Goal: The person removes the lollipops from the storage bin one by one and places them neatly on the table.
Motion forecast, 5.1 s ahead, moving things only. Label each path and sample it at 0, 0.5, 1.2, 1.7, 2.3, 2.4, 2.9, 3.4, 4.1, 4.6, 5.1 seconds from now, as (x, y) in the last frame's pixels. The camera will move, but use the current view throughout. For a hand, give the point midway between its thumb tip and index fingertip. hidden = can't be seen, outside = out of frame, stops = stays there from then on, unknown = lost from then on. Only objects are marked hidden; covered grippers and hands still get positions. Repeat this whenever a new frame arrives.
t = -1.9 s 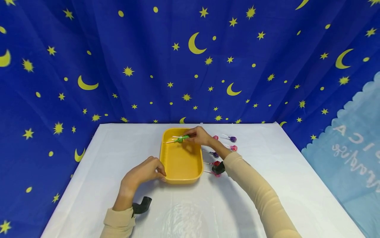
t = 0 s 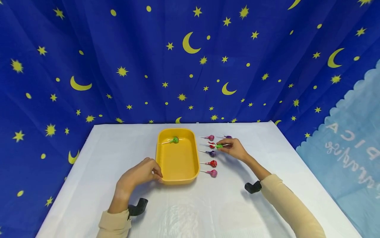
green lollipop: (218, 146) (228, 152) (233, 156) stops
right hand: (216, 147) (227, 153) (231, 157) (230, 156) (230, 156) (231, 156) (231, 154) (233, 149) (221, 138) (204, 131) (190, 130)

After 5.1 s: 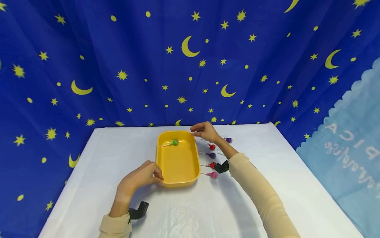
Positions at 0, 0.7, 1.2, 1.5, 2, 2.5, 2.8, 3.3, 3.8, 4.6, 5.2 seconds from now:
green lollipop: (175, 143) (175, 143) (175, 143) (175, 143) (174, 146) (174, 147) (174, 144) (174, 143) (178, 142) (188, 145) (197, 147)
right hand: (190, 132) (177, 137) (174, 138) (173, 139) (173, 147) (173, 148) (173, 146) (173, 144) (177, 143) (187, 147) (196, 149)

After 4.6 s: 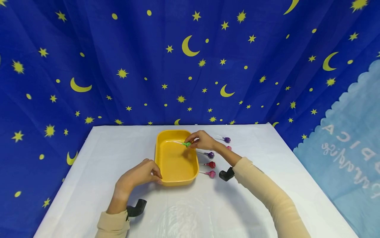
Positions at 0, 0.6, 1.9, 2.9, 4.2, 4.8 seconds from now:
green lollipop: (187, 144) (196, 146) (221, 158) (229, 165) stops
right hand: (186, 146) (194, 148) (220, 160) (228, 167) stops

